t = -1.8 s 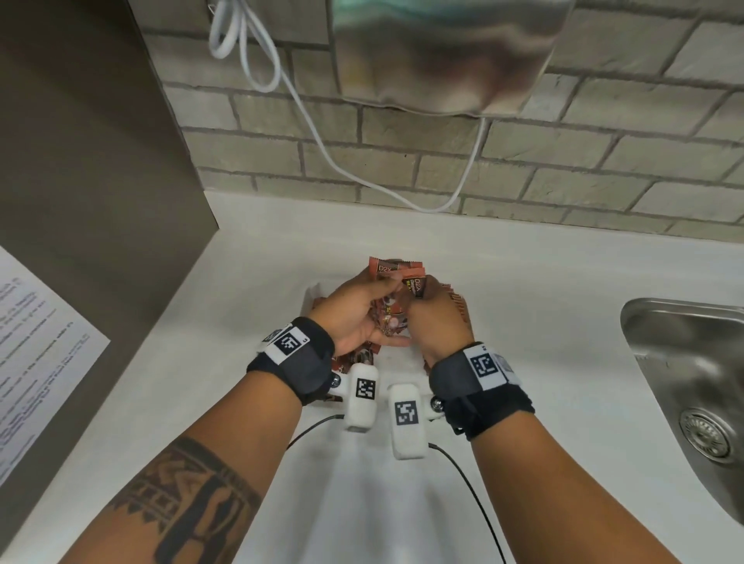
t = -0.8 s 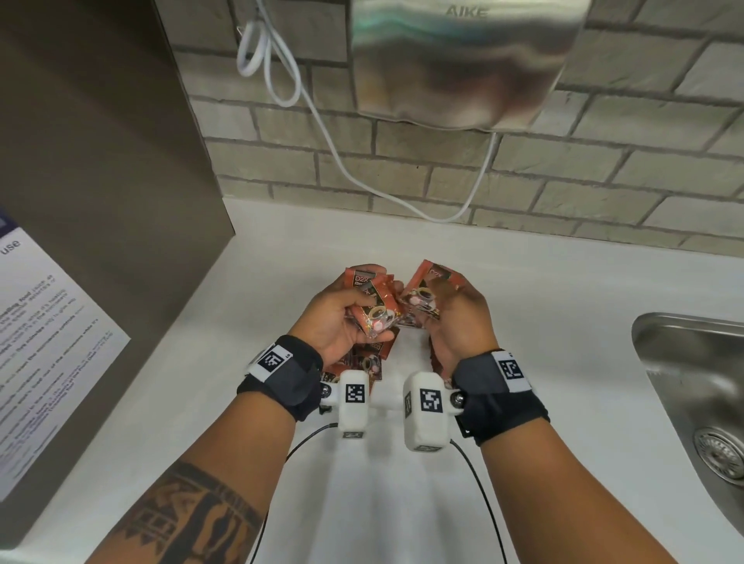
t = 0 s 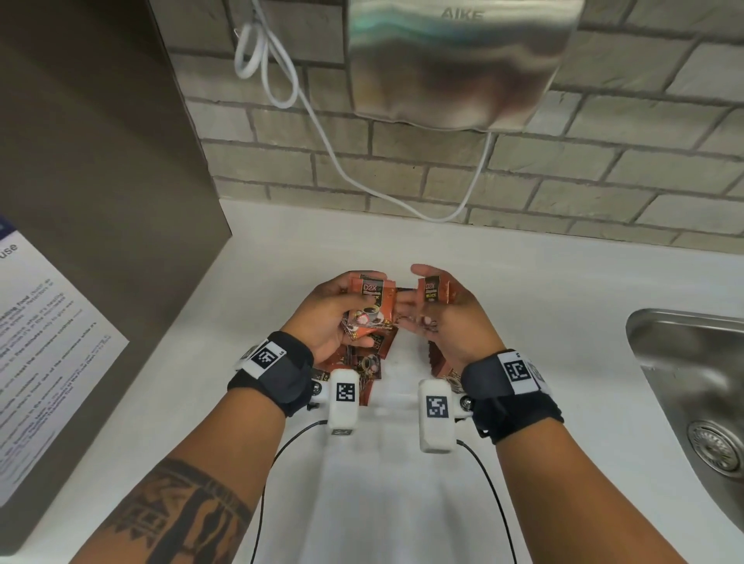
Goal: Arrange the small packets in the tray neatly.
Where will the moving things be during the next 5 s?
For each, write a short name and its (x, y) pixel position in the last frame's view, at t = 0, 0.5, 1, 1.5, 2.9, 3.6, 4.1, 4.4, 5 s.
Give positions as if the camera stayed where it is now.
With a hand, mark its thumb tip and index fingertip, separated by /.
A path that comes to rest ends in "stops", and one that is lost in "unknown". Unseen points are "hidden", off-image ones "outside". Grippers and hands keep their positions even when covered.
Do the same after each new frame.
bunch of orange coffee packets: (370, 307) (377, 305) (381, 315) (365, 316) (399, 287) (399, 302) (408, 299) (402, 316) (398, 323)
left hand: (376, 301)/(385, 280) (371, 297)/(386, 285) (375, 302)/(396, 293) (375, 299)/(383, 296) (375, 276)/(366, 264) (378, 278)/(361, 282) (380, 300)/(390, 259) (407, 343)/(433, 272) (403, 345)/(431, 293)
right hand: (414, 311)/(408, 277) (398, 309)/(396, 296) (410, 309)/(406, 288) (396, 323)/(389, 297) (387, 290)/(400, 264) (388, 274)/(387, 275) (398, 295)/(385, 295) (390, 301)/(376, 300) (384, 309)/(374, 304)

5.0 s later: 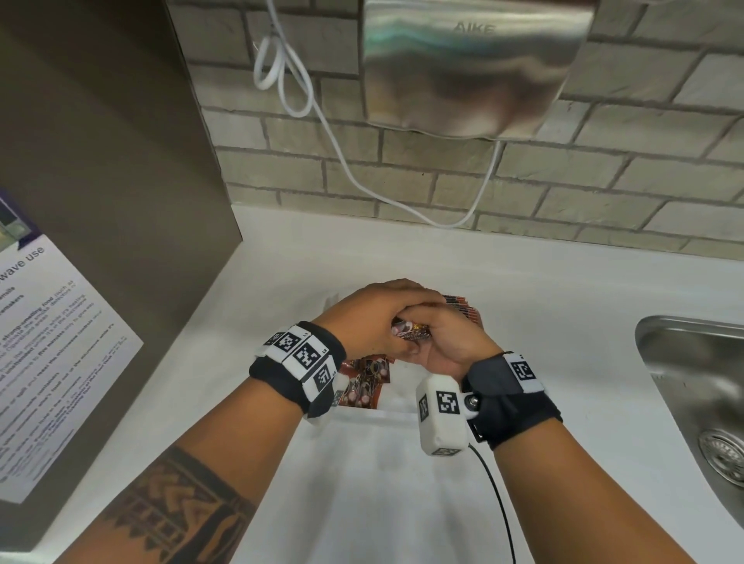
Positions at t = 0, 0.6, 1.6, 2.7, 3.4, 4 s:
bunch of orange coffee packets: (409, 327) (411, 304) (408, 293) (381, 355) (394, 351) (394, 305)
orange coffee packet: hidden hidden (417, 287) (419, 312) (419, 313) hidden
left hand: (413, 349)/(441, 298) (433, 292)/(387, 228) (432, 314)/(430, 287) (413, 345)/(401, 352) (421, 340)/(413, 344) (415, 324)/(416, 311)
right hand: (395, 314)/(385, 308) (410, 302)/(405, 303) (430, 278)/(428, 276) (429, 303)/(424, 305) (431, 310)/(421, 309) (413, 302)/(415, 301)

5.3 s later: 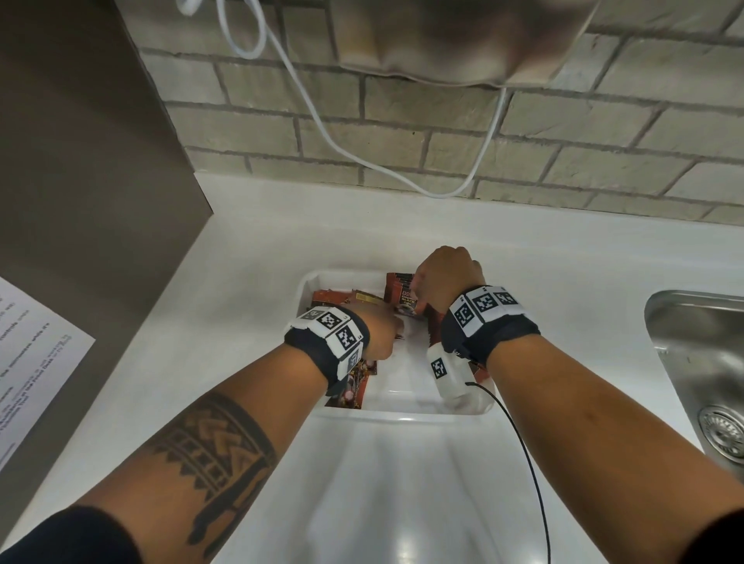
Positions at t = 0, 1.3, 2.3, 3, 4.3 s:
bunch of orange coffee packets: hidden hidden (362, 308) (378, 348) (396, 289)
left hand: (378, 341)/(397, 333) (392, 334)/(414, 321) (384, 319)/(359, 328) (414, 344)/(390, 351) (417, 307)/(422, 290)
right hand: (421, 277)/(426, 276) (419, 285)/(411, 280) (425, 269)/(420, 272) (419, 305)/(411, 310) (417, 279)/(420, 279)

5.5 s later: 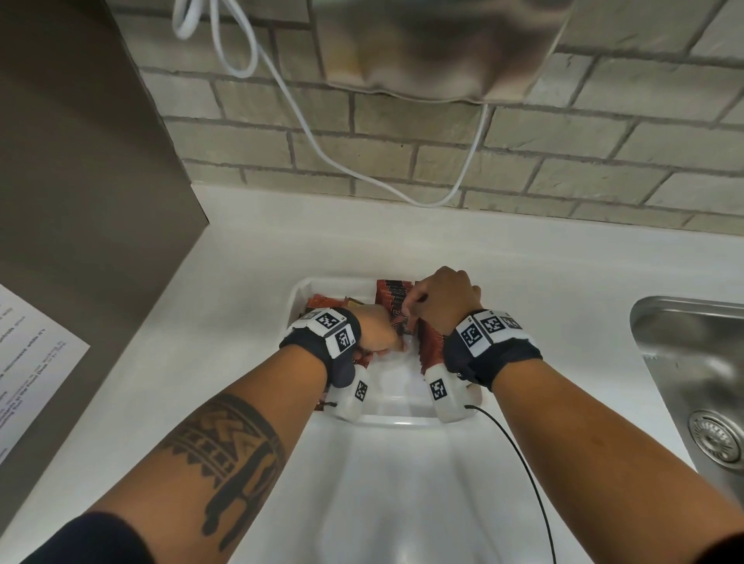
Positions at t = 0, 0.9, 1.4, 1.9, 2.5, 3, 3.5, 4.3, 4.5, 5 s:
bunch of orange coffee packets: hidden hidden (372, 360) (384, 351) (388, 326) (378, 294) (360, 316) (380, 353) stops
orange coffee packet: hidden hidden hidden hidden hidden (392, 286) (399, 310) (401, 315) (401, 316) (401, 321)
left hand: (403, 347)/(382, 354) (403, 350)/(385, 356) (386, 360)/(378, 364) (394, 353)/(389, 360) (406, 338)/(400, 341) (401, 310)/(399, 298) (378, 332)/(356, 342) (414, 348)/(388, 358) (413, 347)/(389, 358) (400, 348)/(387, 353)
right hand: (413, 306)/(403, 315) (409, 307)/(404, 306) (420, 299)/(411, 301) (419, 311)/(408, 310) (405, 306)/(404, 303) (401, 275)/(403, 274) (415, 292)/(408, 299) (412, 302)/(403, 306) (412, 303)/(405, 303) (419, 300)/(411, 303)

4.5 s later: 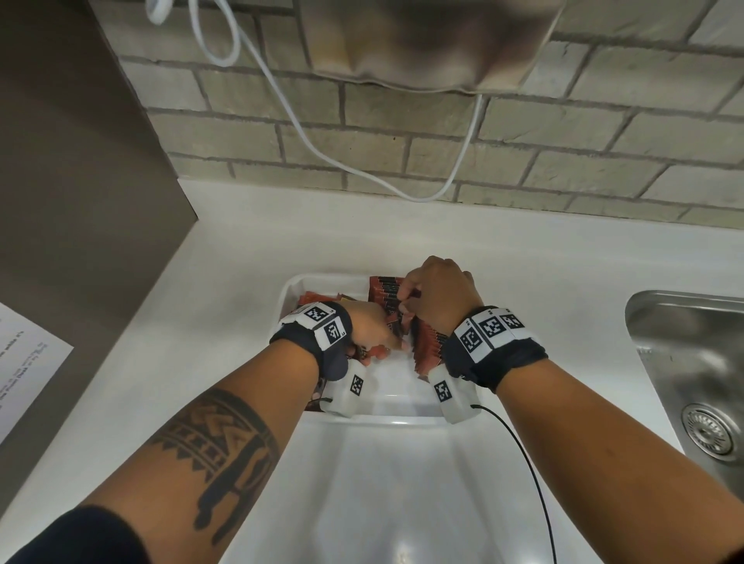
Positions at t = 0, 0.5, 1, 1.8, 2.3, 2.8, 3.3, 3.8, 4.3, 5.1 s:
bunch of orange coffee packets: (374, 351) (375, 345) (393, 287) (397, 321) (395, 322) (387, 317) stops
left hand: (407, 345)/(382, 356) (393, 346)/(381, 351) (403, 324)/(403, 311) (389, 350)/(375, 350) (390, 350)/(377, 352) (363, 330)/(356, 337) (320, 324)/(345, 306) (327, 322)/(332, 317) (319, 313)/(334, 302) (330, 325)/(322, 320)
right hand: (405, 301)/(398, 300) (412, 297)/(404, 301) (408, 277)/(411, 278) (408, 308)/(402, 320) (407, 310)/(399, 310) (429, 285)/(411, 292) (345, 356)/(365, 368) (355, 354)/(364, 359) (356, 345)/(361, 354) (349, 335)/(359, 340)

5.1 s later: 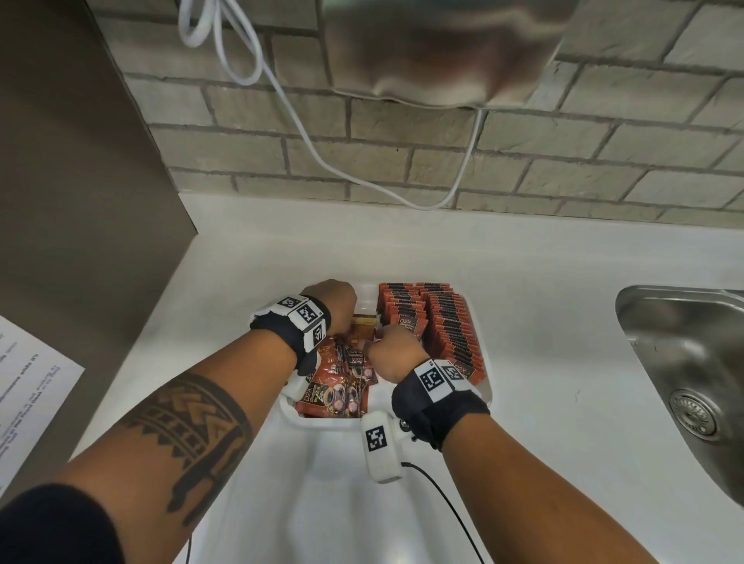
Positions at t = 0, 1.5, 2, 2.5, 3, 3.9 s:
bunch of orange packets with yellow label: (362, 331) (411, 348) (363, 339) (323, 333) (311, 328) (311, 324)
few orange and black coffee packets: (339, 395) (339, 395) (339, 395) (335, 398) (329, 382) (370, 321)
left hand: (343, 332)/(336, 328) (354, 317)/(363, 324) (363, 321)/(369, 310) (328, 317)/(327, 307) (318, 313)/(319, 302) (321, 306)/(331, 303)
right hand: (363, 341)/(372, 346) (413, 343)/(425, 344) (375, 320)/(376, 319) (339, 393)/(343, 379) (353, 375)/(355, 361) (399, 327)/(399, 310)

